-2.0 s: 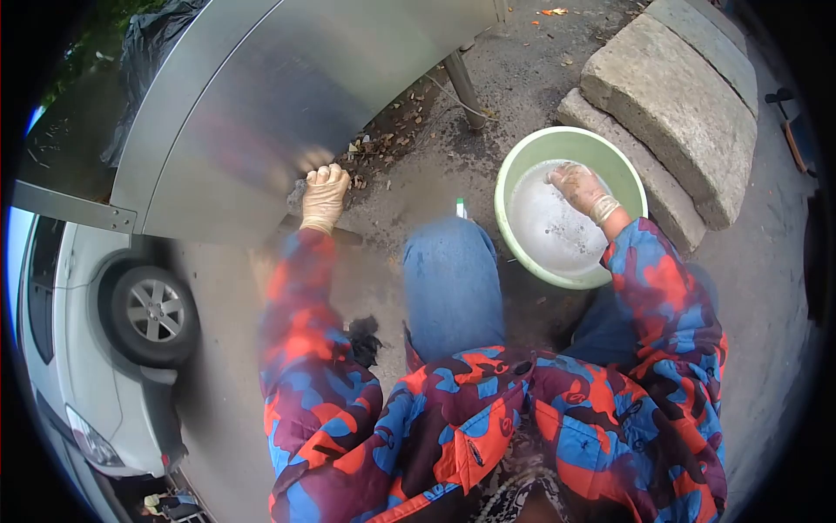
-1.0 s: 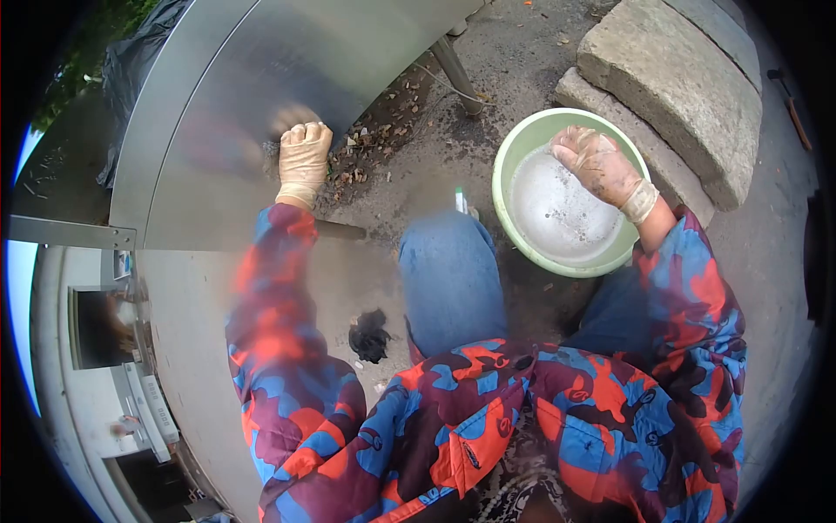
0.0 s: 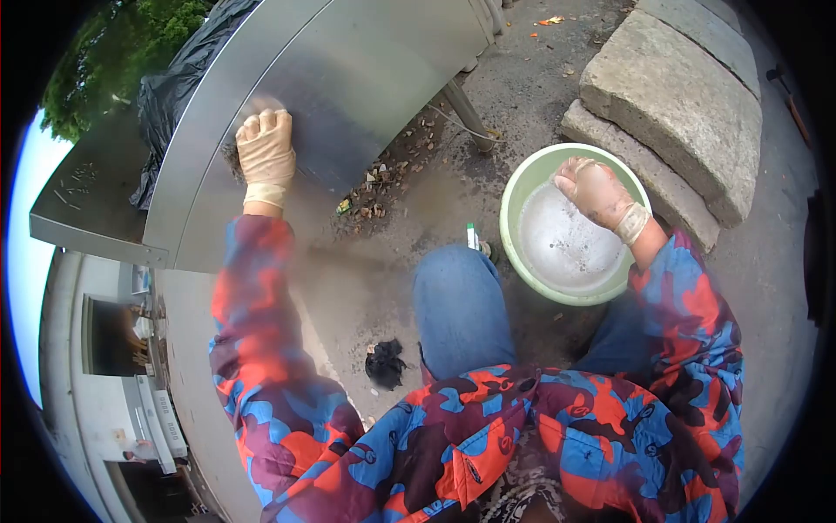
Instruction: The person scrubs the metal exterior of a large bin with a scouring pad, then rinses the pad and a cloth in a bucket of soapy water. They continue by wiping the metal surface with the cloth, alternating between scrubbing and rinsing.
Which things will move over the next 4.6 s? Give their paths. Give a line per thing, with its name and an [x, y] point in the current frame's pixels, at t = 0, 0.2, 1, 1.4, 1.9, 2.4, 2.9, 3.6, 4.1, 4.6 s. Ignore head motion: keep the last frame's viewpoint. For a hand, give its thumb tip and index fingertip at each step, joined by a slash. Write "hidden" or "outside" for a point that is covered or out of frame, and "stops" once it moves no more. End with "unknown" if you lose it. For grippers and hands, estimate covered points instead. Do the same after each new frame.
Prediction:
gray steel wool scouring pad: [235, 156] [205, 129] [307, 164] [215, 89] [261, 70] [304, 56] [345, 48] outside outside outside
left hand: [279, 128]/[281, 113] [258, 86]/[256, 75] [348, 151]/[353, 135] [273, 46]/[271, 38] [339, 95]/[344, 80] [378, 118]/[385, 105] [391, 44]/[399, 33] outside outside outside
right hand: [559, 181]/[564, 180] [555, 178]/[558, 176] [550, 192]/[558, 190] [557, 182]/[566, 183] [563, 183]/[574, 182] [556, 192]/[568, 192] [556, 190]/[574, 182] [571, 188]/[584, 181] [580, 175]/[591, 174] [584, 163]/[601, 167]

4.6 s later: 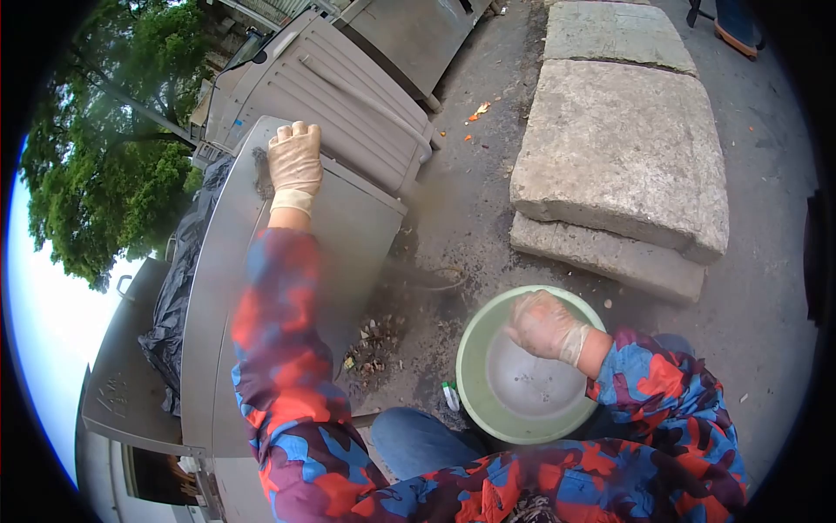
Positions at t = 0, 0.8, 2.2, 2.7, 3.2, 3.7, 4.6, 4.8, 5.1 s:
gray steel wool scouring pad: [264, 171] hidden hidden [247, 150] [247, 146] [254, 177] [254, 150] [254, 144] [254, 134]
left hand: [308, 146]/[310, 135] [273, 106]/[268, 99] [287, 125]/[285, 116] [296, 139]/[297, 128] [295, 130]/[300, 121] [302, 166]/[307, 160] [280, 89]/[280, 85] [286, 111]/[279, 111] [309, 117]/[313, 111]

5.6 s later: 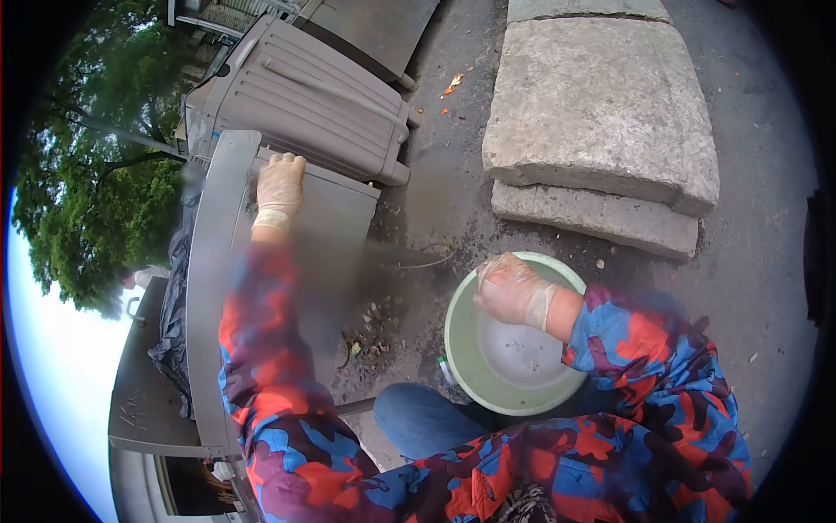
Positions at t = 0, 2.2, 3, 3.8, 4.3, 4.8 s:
gray steel wool scouring pad: [257, 187] [444, 345] [207, 169] [253, 180] [370, 182] [402, 223]
left hand: [295, 173]/[298, 166] [446, 353]/[434, 317] [208, 327]/[176, 330] [206, 320]/[179, 324] stops
right hand: [487, 298]/[495, 294] [439, 344]/[430, 332] [207, 179]/[201, 147] [263, 183]/[248, 159] [361, 176]/[374, 161] [387, 214]/[399, 208]

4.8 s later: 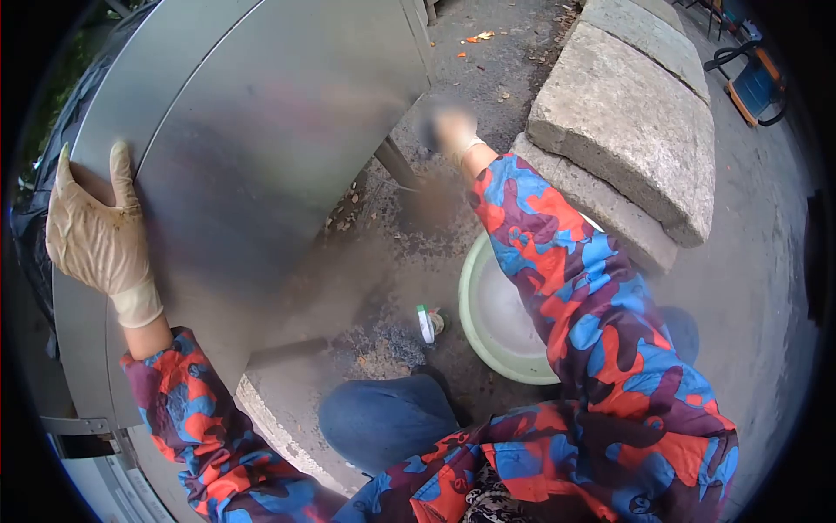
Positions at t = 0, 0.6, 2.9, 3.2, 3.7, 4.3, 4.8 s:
gray steel wool scouring pad: [438, 127] [408, 142] [235, 38] [214, 80] [221, 63] outside outside
left hand: [115, 145]/[67, 153] [119, 145]/[65, 153] [86, 162]/[54, 150] stops
right hand: [430, 108]/[437, 109] [406, 126]/[418, 96] [258, 47]/[225, 5] [243, 77]/[199, 55] [272, 59]/[200, 50] outside outside

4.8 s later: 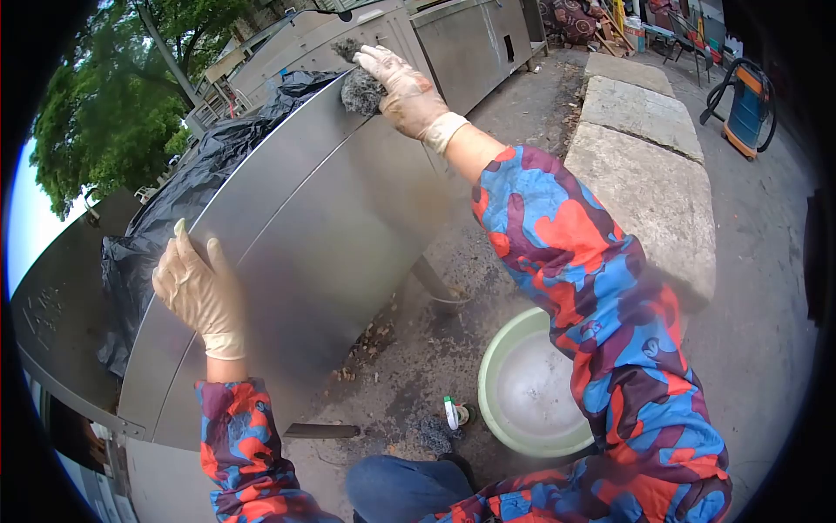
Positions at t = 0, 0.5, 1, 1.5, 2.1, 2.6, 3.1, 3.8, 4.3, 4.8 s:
gray steel wool scouring pad: [359, 84] [490, 192] [583, 313] [595, 351] [572, 370] [568, 368] [564, 367] [554, 377] [546, 384] [548, 370]
right hand: [390, 89]/[364, 57] [502, 186]/[487, 171] [595, 315]/[577, 295] [592, 332]/[594, 329] [578, 368]/[577, 363] [557, 379]/[558, 376] [563, 369]/[566, 362] [558, 381]/[558, 374] [555, 374]/[557, 369] [563, 349]/[565, 351]

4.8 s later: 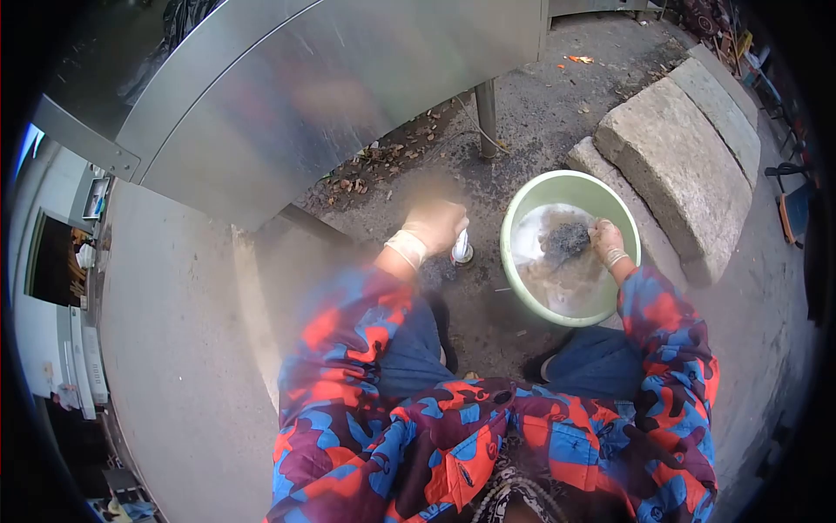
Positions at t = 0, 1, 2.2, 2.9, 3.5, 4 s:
gray steel wool scouring pad: [566, 242] [591, 202] hidden hidden hidden hidden
black cloth: hidden hidden hidden [329, 346] [337, 341] [277, 305]
left hand: [465, 223]/[457, 222] [473, 222]/[465, 222] [461, 221]/[451, 221] [307, 360]/[298, 353] [329, 350]/[323, 352] [242, 314]/[239, 302]
right hand: [586, 229]/[587, 232] [616, 197]/[614, 200] [660, 208]/[655, 205] [615, 175]/[603, 171] [615, 189]/[604, 190] [453, 168]/[443, 164]

